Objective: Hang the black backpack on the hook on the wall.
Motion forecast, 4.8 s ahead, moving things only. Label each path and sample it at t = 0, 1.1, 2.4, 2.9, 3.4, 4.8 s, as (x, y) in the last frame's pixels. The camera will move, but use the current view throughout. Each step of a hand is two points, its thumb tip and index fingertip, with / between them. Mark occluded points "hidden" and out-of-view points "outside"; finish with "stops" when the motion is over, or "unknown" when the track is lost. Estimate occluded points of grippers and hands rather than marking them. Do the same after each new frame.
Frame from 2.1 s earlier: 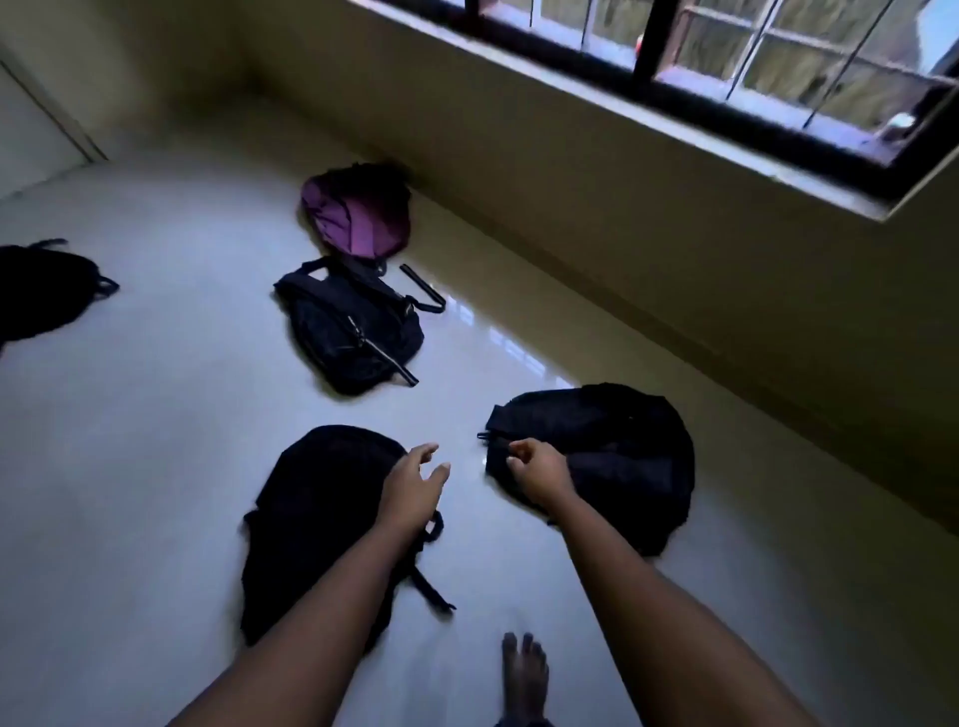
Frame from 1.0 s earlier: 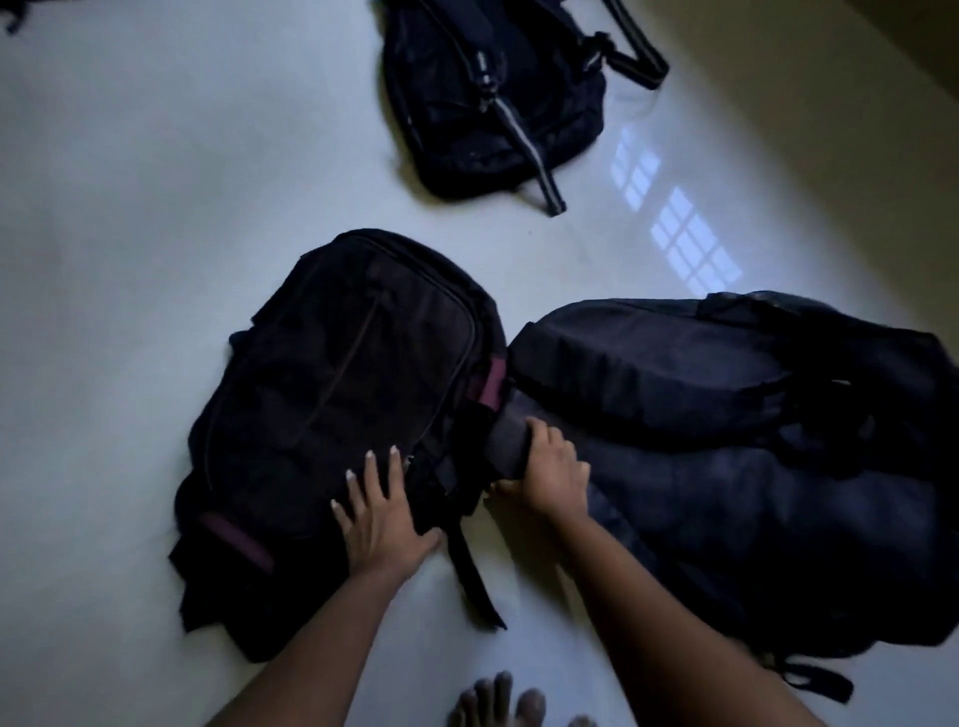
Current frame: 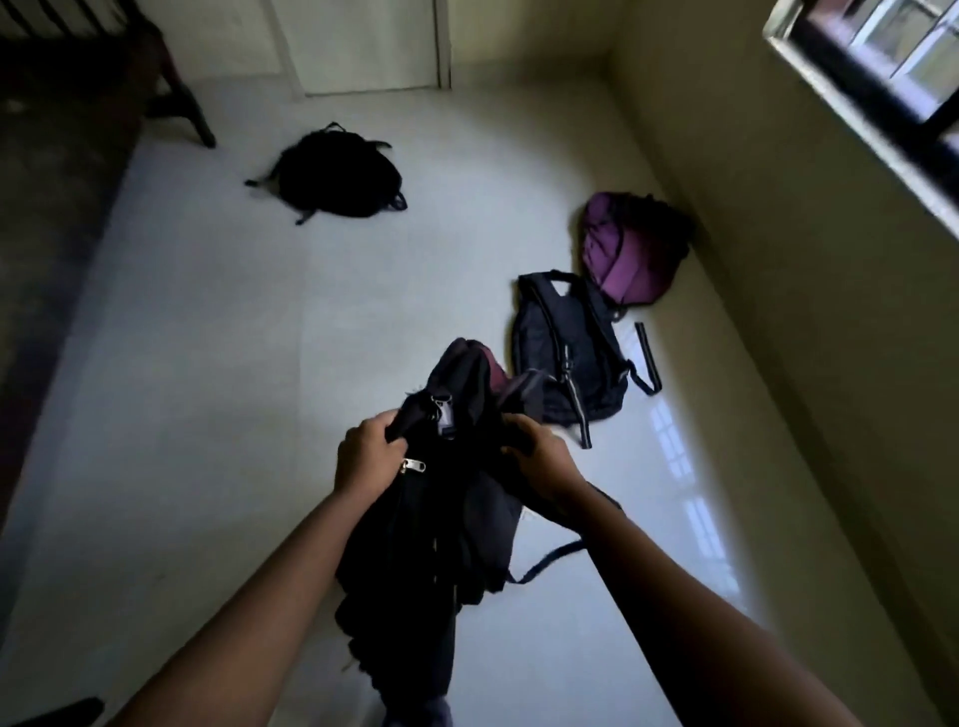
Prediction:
black backpack with maroon trim: (408, 532) (468, 128) outside (535, 28) outside outside
black backpack with green zipper: (491, 510) (540, 151) (587, 60) (580, 57) outside outside
left hand: (390, 432)/(400, 409) outside outside outside outside outside
right hand: (500, 444)/(494, 411) outside outside outside outside outside

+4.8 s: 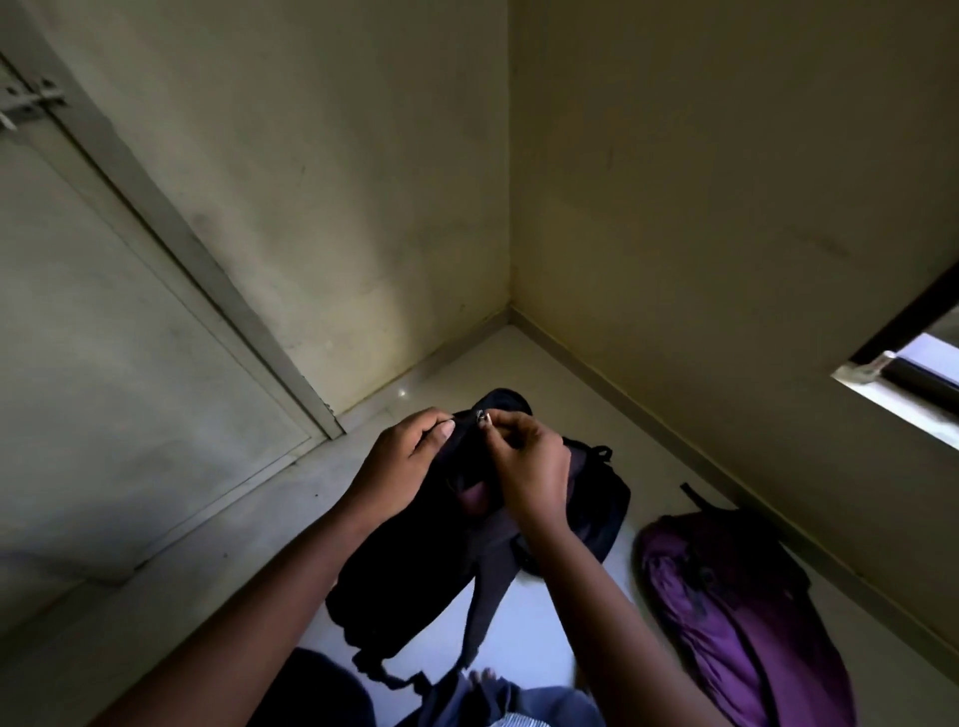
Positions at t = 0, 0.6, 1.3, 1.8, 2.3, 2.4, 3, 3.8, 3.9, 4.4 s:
black backpack with maroon trim: (420, 555) (460, 491) (468, 493) (411, 506) (384, 428) (386, 408) (387, 249) (371, 273) (380, 261) (382, 180)
left hand: (447, 420)/(450, 434) (430, 407)/(439, 392) (475, 377)/(454, 391) (400, 339)/(398, 367) (354, 282)/(365, 288) (359, 272)/(344, 275) (328, 179)/(355, 160) (316, 205)/(337, 187) (328, 205)/(334, 184) (345, 95)/(347, 87)
right hand: (479, 421)/(482, 415) (530, 402)/(534, 412) (490, 369)/(495, 378) (440, 362)/(443, 359) (403, 304)/(404, 279) (398, 279)/(389, 262) (373, 151)/(378, 159) (369, 172)/(370, 183) (358, 155)/(354, 156) (346, 43)/(343, 40)

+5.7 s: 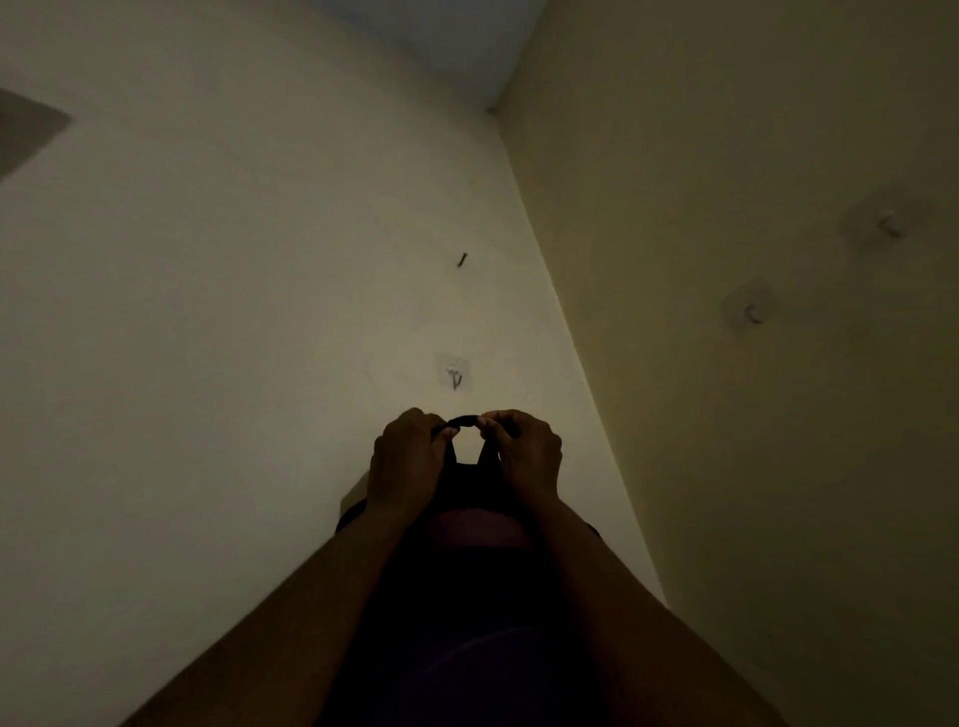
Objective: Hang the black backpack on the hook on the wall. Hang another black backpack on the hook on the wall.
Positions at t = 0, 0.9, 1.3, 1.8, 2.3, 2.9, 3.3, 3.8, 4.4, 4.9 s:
black backpack with maroon trim: (472, 615) (473, 520) (485, 543) outside hidden hidden hidden hidden hidden hidden
left hand: (448, 418)/(441, 421) (460, 384)/(441, 385) (458, 381)/(438, 386) (464, 466)/(472, 476) unknown
right hand: (482, 415)/(480, 420) (465, 377)/(470, 387) (483, 400)/(483, 394) (598, 471)/(578, 509) unknown

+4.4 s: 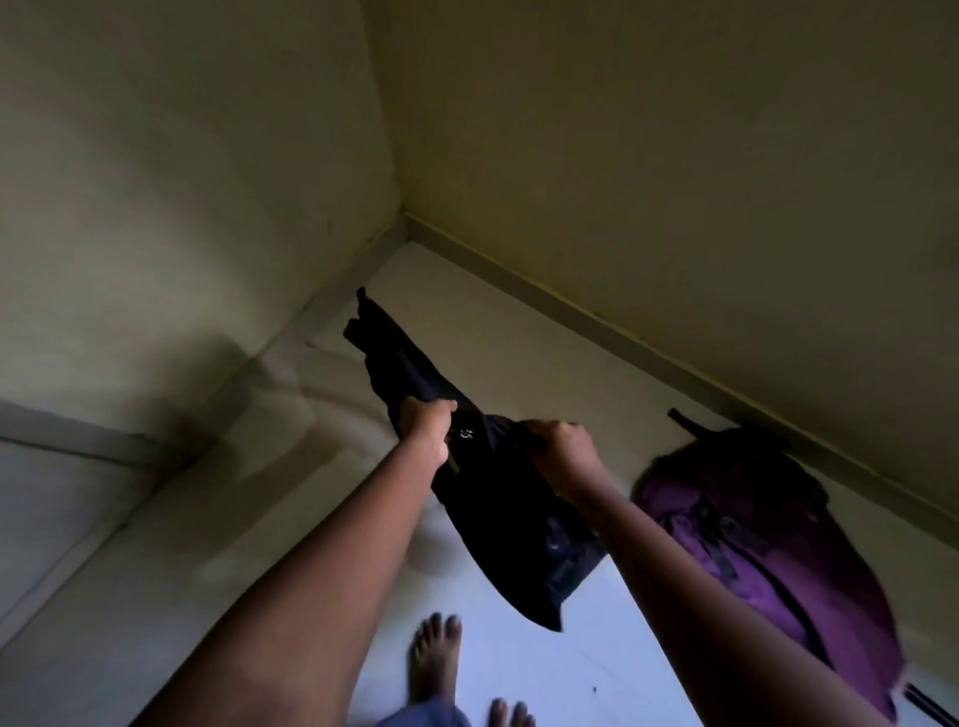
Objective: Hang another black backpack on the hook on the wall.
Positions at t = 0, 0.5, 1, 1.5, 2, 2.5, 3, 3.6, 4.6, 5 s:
black backpack with green zipper: (487, 487) (351, 473) (566, 663) outside outside hidden hidden hidden hidden hidden
left hand: (456, 405)/(429, 399) (362, 527)/(367, 464) (390, 511)/outside (546, 542)/(484, 426) (358, 615)/(331, 564) unknown
right hand: (520, 442)/(510, 434) (370, 425)/(401, 428) (535, 608)/(544, 541) (620, 519)/(621, 392) (599, 613)/(588, 571) unknown

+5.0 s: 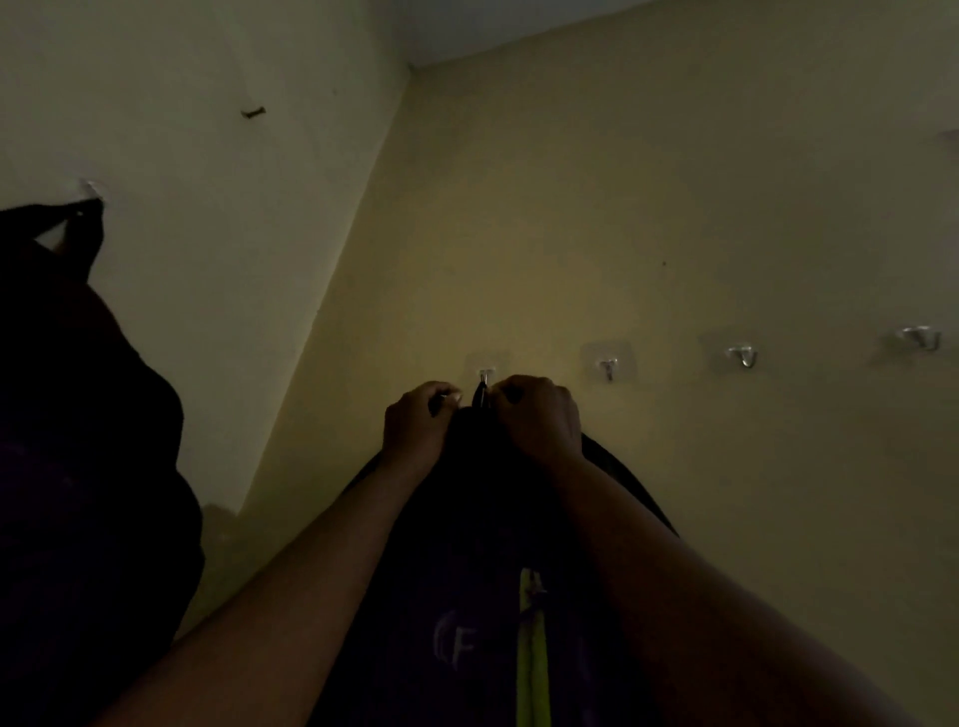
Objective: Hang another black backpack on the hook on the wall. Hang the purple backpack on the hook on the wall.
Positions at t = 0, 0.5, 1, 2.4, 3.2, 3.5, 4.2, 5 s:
black backpack with green zipper: (487, 585) (513, 706) outside stops
left hand: (457, 393)/(458, 393) (505, 425)/(494, 420) unknown
right hand: (493, 388)/(489, 397) (616, 429)/(580, 470) unknown

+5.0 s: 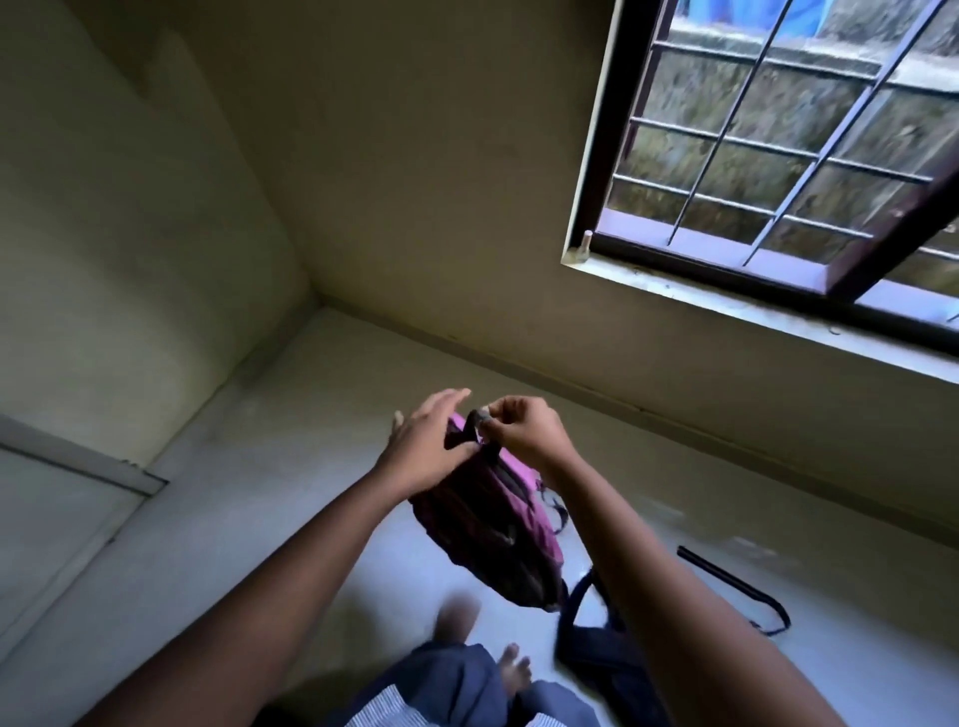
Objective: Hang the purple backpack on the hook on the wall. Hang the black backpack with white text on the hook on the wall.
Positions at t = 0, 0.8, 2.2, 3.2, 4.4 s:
purple backpack: (491, 517) (472, 108) outside outside outside
left hand: (477, 439)/(461, 396) outside unknown
right hand: (481, 415)/(485, 430) outside unknown

